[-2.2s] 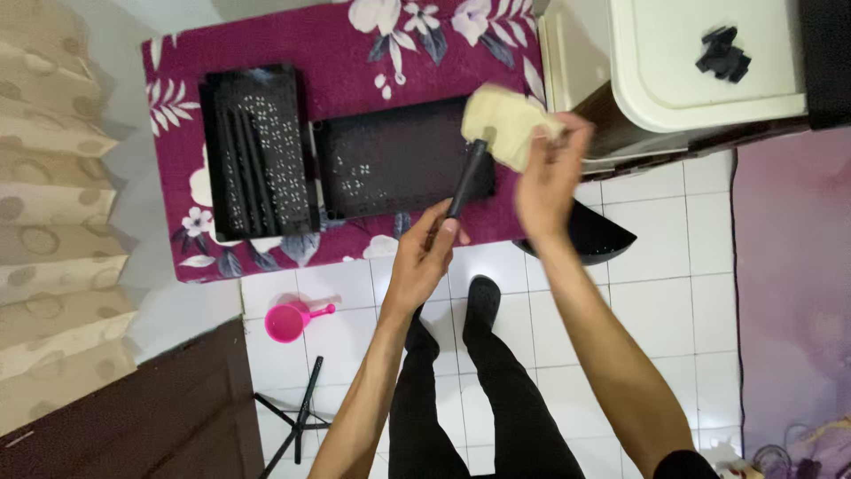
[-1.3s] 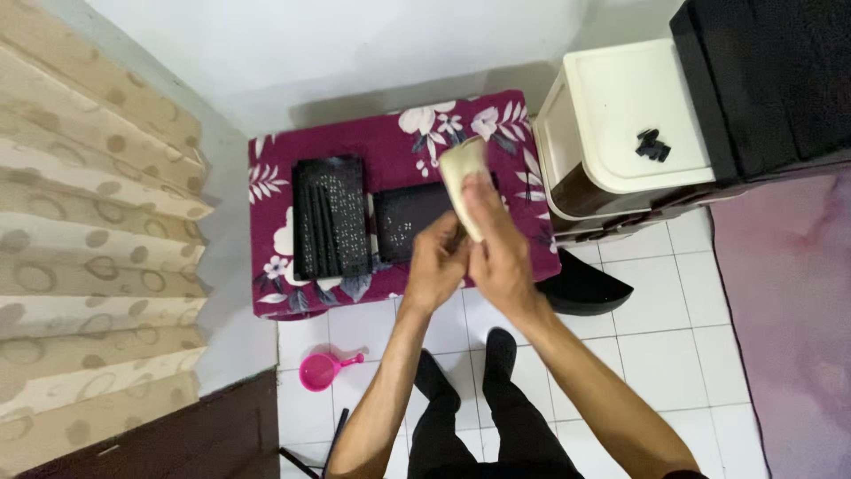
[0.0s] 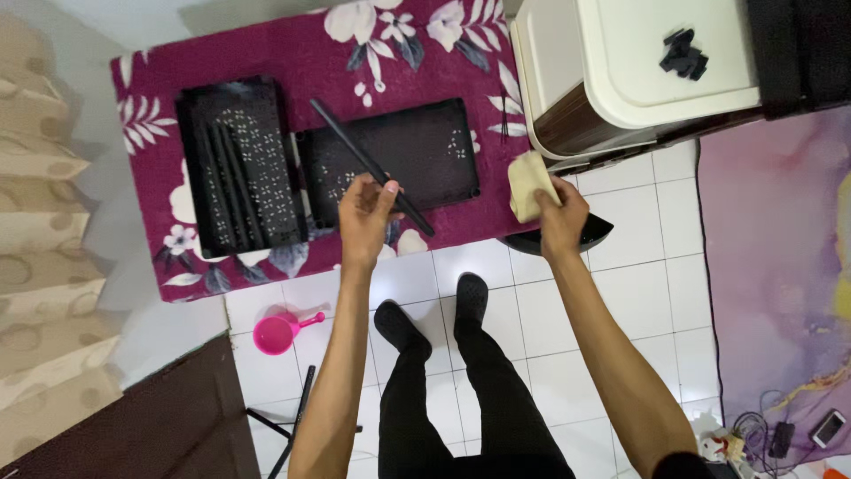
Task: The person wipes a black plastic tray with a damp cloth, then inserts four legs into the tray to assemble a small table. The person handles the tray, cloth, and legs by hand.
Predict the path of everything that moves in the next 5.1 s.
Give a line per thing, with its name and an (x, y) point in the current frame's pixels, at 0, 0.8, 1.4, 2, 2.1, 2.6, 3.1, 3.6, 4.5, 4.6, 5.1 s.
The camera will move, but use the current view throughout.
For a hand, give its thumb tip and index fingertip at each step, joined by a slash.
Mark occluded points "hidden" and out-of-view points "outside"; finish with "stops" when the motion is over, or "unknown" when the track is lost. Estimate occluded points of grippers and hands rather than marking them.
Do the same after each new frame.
pale yellow cloth: (531, 184) (477, 174) stops
black perforated plastic tray: (388, 162) (388, 162) (388, 162) (376, 186) (374, 193) (329, 185) (329, 186) (335, 180) (341, 193) (342, 189) (342, 197)
black plastic table leg: (372, 166) (383, 170) (362, 213) (395, 250) (396, 261) (447, 185) (447, 155) (467, 169) (447, 187) (446, 187) (469, 180)
left hand: (393, 182)/(391, 179) (401, 195)/(395, 194) (327, 227)/(321, 219) (318, 171)/(260, 142) (328, 171)/(266, 126) (323, 205)/(242, 137) (345, 222)/(255, 143) (359, 225)/(285, 148) (357, 235)/(300, 156) (358, 237)/(299, 159) (362, 230)/(297, 156)
right hand: (538, 191)/(543, 176) (409, 225)/(407, 189) (402, 217)/(395, 206) (415, 252)/(404, 242) (416, 258)/(406, 251) (459, 201)/(451, 182) (483, 179)/(480, 150) (494, 187)/(495, 161) (435, 205)/(456, 203) (438, 204)/(458, 218) (416, 199)/(433, 170)

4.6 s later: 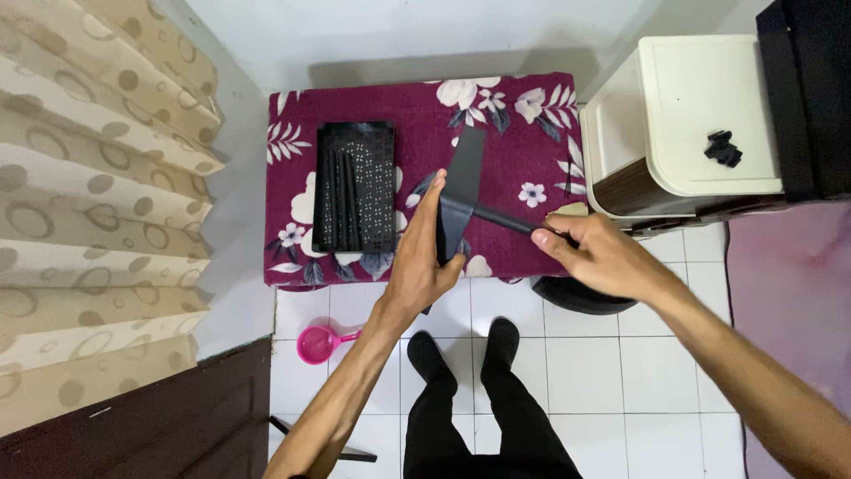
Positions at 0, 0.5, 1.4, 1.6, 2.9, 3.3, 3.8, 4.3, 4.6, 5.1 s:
black perforated plastic tray: (456, 213) (452, 221) (492, 237) (505, 245) (467, 202) (458, 196) (432, 204) stops
black plastic table leg: (539, 232) (561, 230) (505, 153) (513, 147) (387, 139) (377, 133) (352, 149) stops
black plastic table leg: (352, 201) (352, 201) (352, 201) (352, 201) (352, 201) (352, 201) (352, 201) (262, 174) (263, 166) (385, 137)
left hand: (457, 256)/(438, 180) (459, 251)/(433, 179) (441, 236)/(406, 182) (451, 241)/(415, 184) (395, 233)/(390, 206) (390, 223)/(383, 203) (313, 235)/(315, 230) (319, 264)/(321, 253) (316, 265)/(316, 251) (403, 220)/(406, 208)
right hand: (535, 241)/(546, 258) (517, 233)/(535, 213) (551, 258)/(557, 233) (550, 277)/(561, 252) (528, 236)/(538, 226) (516, 228)/(530, 223) (371, 228)/(373, 221) (326, 248)/(326, 225) (329, 242)/(327, 228) (420, 252)/(426, 238)

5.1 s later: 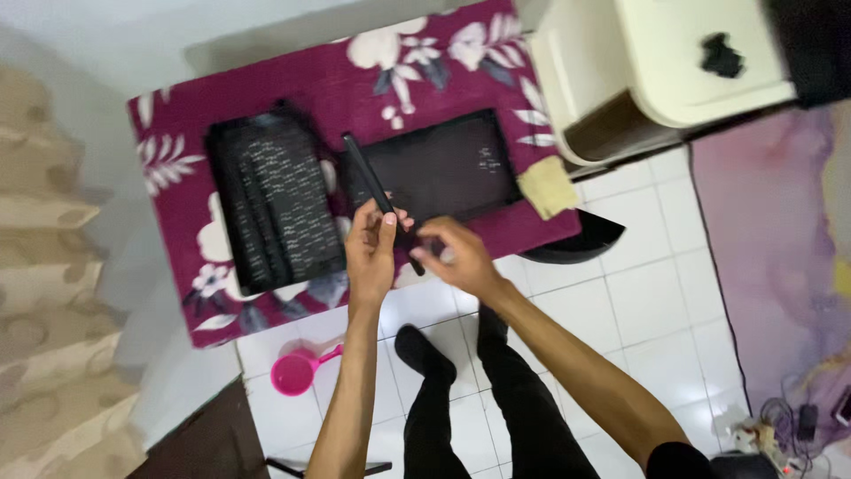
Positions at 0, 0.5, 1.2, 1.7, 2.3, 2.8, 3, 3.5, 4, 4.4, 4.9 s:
pale yellow cloth: (548, 188) (531, 180) (613, 136) (615, 126) (545, 309) (629, 342) (660, 265) (533, 301) (563, 417) (546, 437) (618, 307)
black plastic table leg: (383, 202) (483, 184) (538, 250) (552, 260) (405, 199) (441, 267) (432, 257) (371, 280) (412, 271) (424, 255) (432, 257)
left hand: (391, 215)/(389, 197) (516, 196)/(518, 179) (675, 312)/(666, 245) (661, 369)/(660, 320) (506, 343)/(487, 313) outside/(416, 448) outside/(335, 460) outside (402, 431)/(368, 411) (457, 398)/(401, 366) (437, 286)/(402, 262)
right hand: (424, 250)/(427, 230) (559, 196)/(577, 182) (762, 271)/(763, 264) (756, 255)/outside (650, 421)/(641, 444) (682, 418)/(702, 409) (705, 316)/(709, 266) (573, 335)/(555, 350) (586, 402)/(580, 445) (565, 399)/(550, 418) (625, 302)/(620, 274)

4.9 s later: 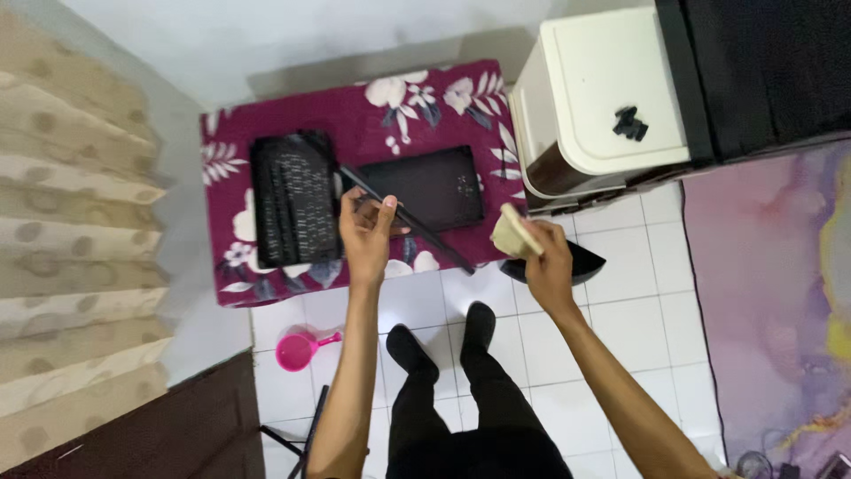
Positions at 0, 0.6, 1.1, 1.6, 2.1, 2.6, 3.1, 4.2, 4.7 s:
pale yellow cloth: (515, 234) (519, 202) stops
black perforated plastic tray: (415, 192) (415, 192) (415, 192) (429, 190) (446, 163) (425, 186) (392, 193) (361, 153) (354, 146)
black plastic table leg: (319, 150) (319, 150) (319, 150) (319, 150) (349, 242) (380, 336) (456, 324) (444, 259) (423, 260)
black plastic table leg: (407, 220) (462, 232) (495, 199) (496, 192) (495, 142) (487, 120) (465, 139) (475, 196) (467, 185)
left hand: (390, 199)/(372, 186) (459, 213)/(452, 197) (462, 225)/(456, 206) (442, 240)/(452, 228) (403, 163)/(397, 135) (383, 153)/(360, 92) (358, 180)/(313, 144) (380, 201)/(332, 174) (370, 185)/(301, 143)
right hand: (531, 245)/(524, 220) (526, 222)/(543, 195) (490, 222)/(499, 216) (501, 211)/(511, 216) (516, 159)/(516, 138) (507, 114)/(492, 93) (461, 157)/(454, 121) (485, 201)/(491, 222) (463, 203)/(467, 178)

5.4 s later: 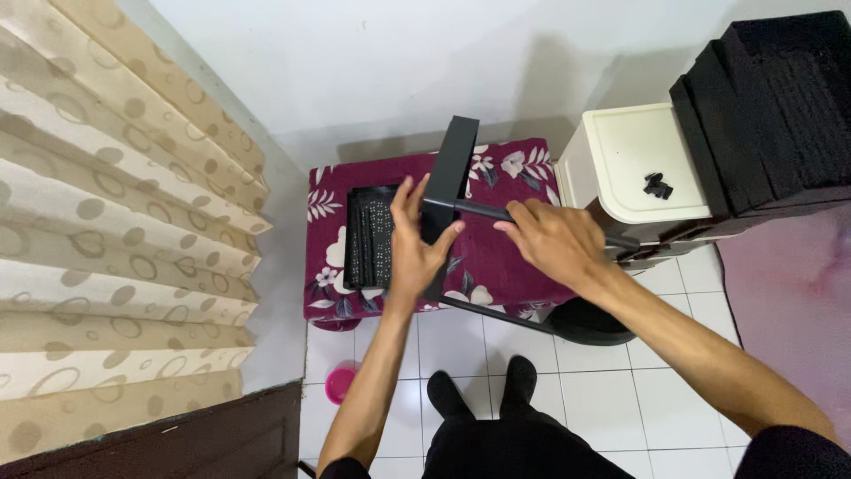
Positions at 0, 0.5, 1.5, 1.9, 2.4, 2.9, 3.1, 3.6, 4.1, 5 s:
black perforated plastic tray: (443, 206) (462, 304) (443, 226) (440, 225) (460, 248) (494, 225) (490, 234) (483, 239) (514, 215) (495, 227)
black plastic table leg: (495, 315) (538, 396) (483, 332) (494, 327) (531, 379) (439, 327) (430, 312) (436, 290) (429, 227) (441, 168)
black plastic table leg: (525, 218) (571, 210) (540, 233) (547, 224) (408, 167) (430, 123) (440, 135) (454, 141) (518, 129) (550, 153)
left hand: (462, 224)/(409, 180) (512, 257)/(495, 198) (478, 249)/(441, 187) (460, 233)/(425, 176) (399, 215)/(392, 197) (435, 217)/(429, 215) (451, 271)/(446, 257) (447, 259)/(446, 249) (483, 269)/(461, 260) (437, 238)/(435, 224)
right hand: (498, 229)/(517, 215) (545, 218)/(561, 224) (521, 237)/(545, 254) (512, 229)/(520, 199) (542, 236)/(539, 212) (542, 235)/(543, 220) (528, 243)/(533, 232) (515, 247)/(519, 241) (519, 246)/(531, 242) (546, 250)/(551, 252)

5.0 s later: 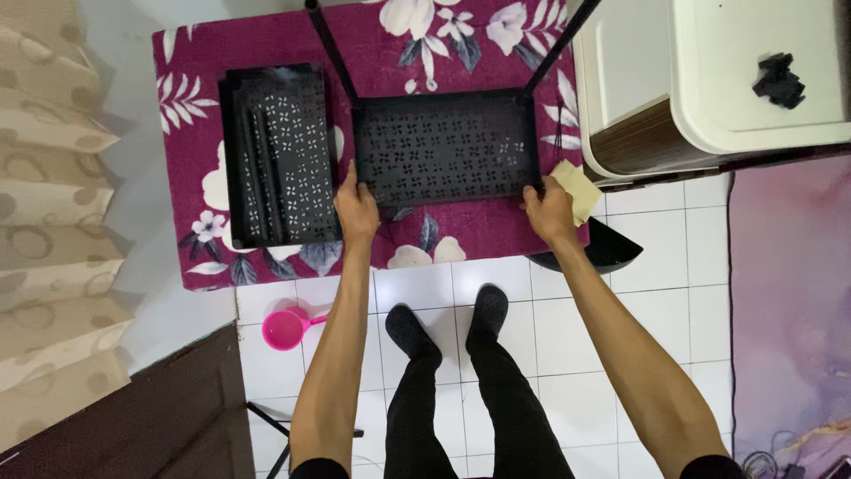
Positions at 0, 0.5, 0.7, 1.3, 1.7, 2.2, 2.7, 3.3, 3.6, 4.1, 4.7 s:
pale yellow cloth: (576, 192) (576, 192) (576, 192) (576, 192) (576, 192) (591, 188) (633, 160) (624, 100) (491, 214) (529, 159) (381, 214)
black plastic table leg: (334, 53) (324, 80) stops
black plastic table leg: (562, 43) (602, 40) stops
black plastic table leg: (267, 173) (267, 173) (267, 173) (311, 202) (455, 196) (516, 205) (525, 209) (507, 218) (436, 172) (357, 141) (383, 145)
left hand: (361, 187)/(351, 162) (327, 226)/(319, 215) (287, 240)/(282, 237) (317, 247)/(304, 229) (428, 232)/(431, 209) (549, 209)/(548, 193) (565, 207)/(567, 192) (542, 233)/(546, 216) (495, 237)/(491, 207) (344, 199)/(327, 191) (243, 230)/(216, 210)
right hand: (530, 186)/(535, 182) (473, 205)/(484, 194) (417, 232)/(417, 225) (344, 253)/(339, 242) (440, 226)/(441, 223) (622, 192)/(646, 193) (656, 196)/(678, 192) (641, 146)/(655, 96) (522, 260)/(503, 242) (567, 218)/(566, 173) (394, 274)/(347, 271)

